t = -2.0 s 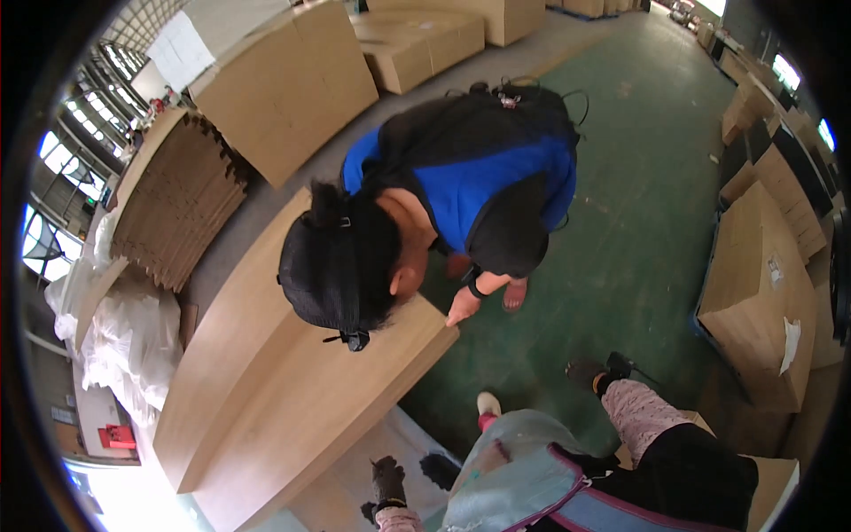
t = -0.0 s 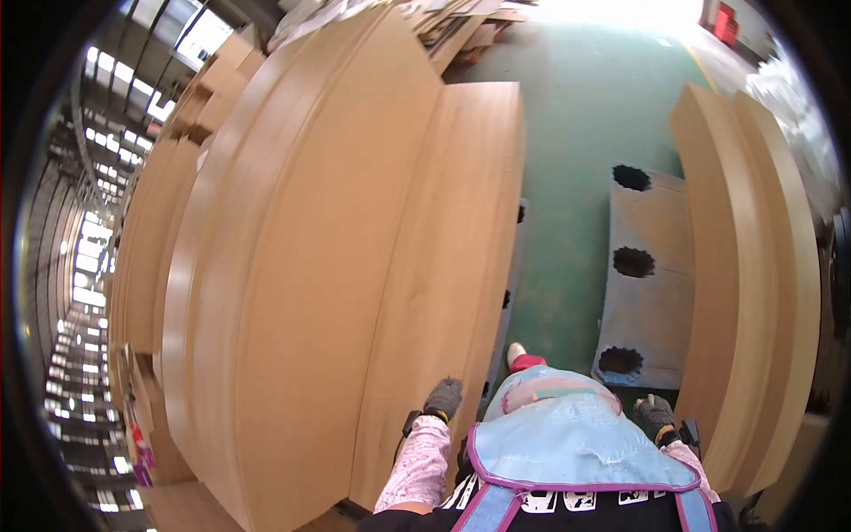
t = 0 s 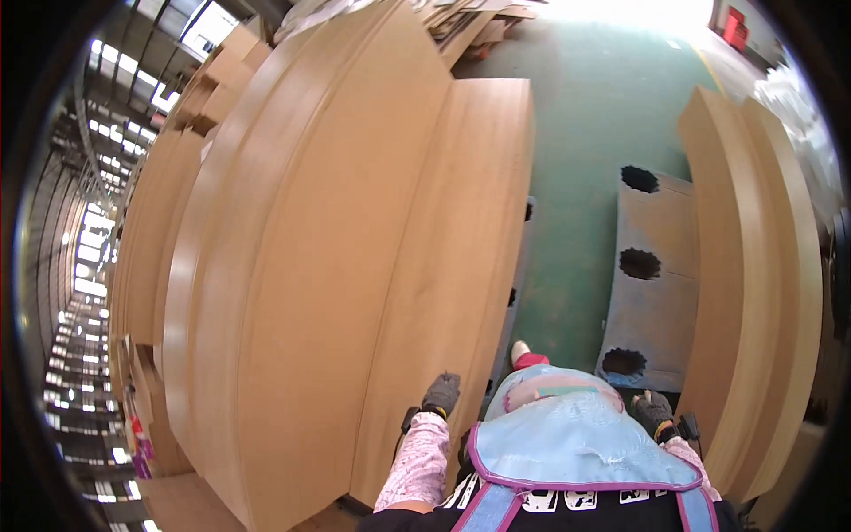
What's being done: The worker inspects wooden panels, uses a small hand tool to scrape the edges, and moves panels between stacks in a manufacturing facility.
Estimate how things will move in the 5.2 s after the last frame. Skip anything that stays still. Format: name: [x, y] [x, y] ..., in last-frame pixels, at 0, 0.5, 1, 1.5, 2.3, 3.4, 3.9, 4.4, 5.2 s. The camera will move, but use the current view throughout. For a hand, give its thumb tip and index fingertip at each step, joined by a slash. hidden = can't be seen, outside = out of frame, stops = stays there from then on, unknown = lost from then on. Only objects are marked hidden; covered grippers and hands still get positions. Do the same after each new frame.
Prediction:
small metal scraper blade: hidden hidden [487, 380] [475, 387] [450, 318] [517, 326] [494, 381] [513, 387] [500, 389]
left hand: [456, 383]/[454, 379] [446, 403]/[453, 406] [495, 376]/[499, 379] [474, 384]/[485, 381] [456, 309]/[461, 299] [391, 405]/[374, 406] [384, 487]/[371, 490] [380, 507]/[379, 509] outside
right hand: [641, 397]/[644, 401] [608, 314]/[611, 321] [589, 204]/[591, 208] [541, 222]/[543, 224] [463, 306]/[467, 308] [528, 331]/[531, 329] [506, 387]/[510, 384] [519, 383]/[525, 381] [509, 391]/[513, 387]

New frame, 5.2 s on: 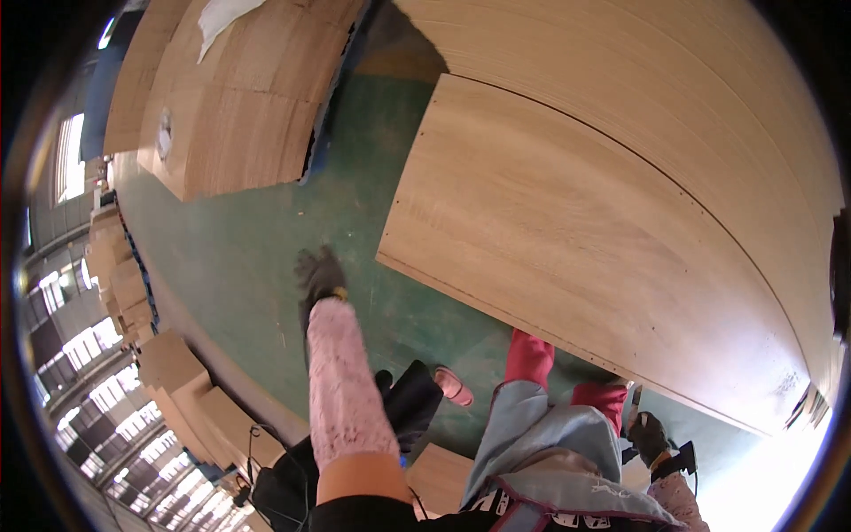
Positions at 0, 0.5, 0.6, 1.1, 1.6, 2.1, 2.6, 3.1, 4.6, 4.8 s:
small metal scraper blade: [634, 403] [647, 426] [640, 437] [630, 490] [643, 482] [668, 481] [702, 483] [710, 473] [741, 449] [735, 456]
left hand: [333, 246]/[314, 241] [546, 191]/[523, 161] [613, 196]/[600, 163] [769, 366]/[781, 339] [664, 325]/[655, 304] unknown
right hand: [633, 423]/[633, 425] [642, 440]/[640, 443] [638, 450]/[636, 453] [623, 494]/[622, 495] [637, 491]/[635, 492] [663, 486]/[658, 488] [695, 490]/[693, 490] [703, 482]/[701, 483] [734, 463]/[731, 466] [730, 466]/[728, 469]

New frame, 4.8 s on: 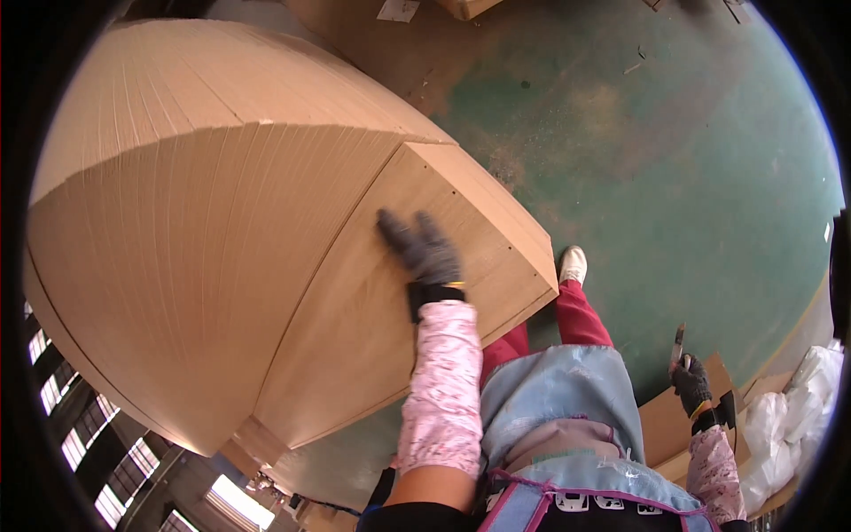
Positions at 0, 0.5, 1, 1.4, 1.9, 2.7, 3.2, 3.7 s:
small metal scraper blade: [677, 348] [674, 345] [669, 343] [670, 350] [671, 343] [600, 367] [497, 426] [496, 453]
left hand: [437, 210]/[393, 205] [495, 180]/[466, 154] [639, 300]/[648, 275] [411, 398]/[383, 396] [632, 303]/[626, 282] [613, 375]/[626, 361] [516, 433]/[529, 425] [503, 454]/[514, 450]
right hand: [676, 365]/[677, 367] [673, 364]/[675, 365] [671, 362]/[673, 364] [677, 368]/[680, 368] [676, 363]/[681, 364] [619, 403]/[626, 397] [616, 393]/[614, 376] [562, 353]/[549, 328]

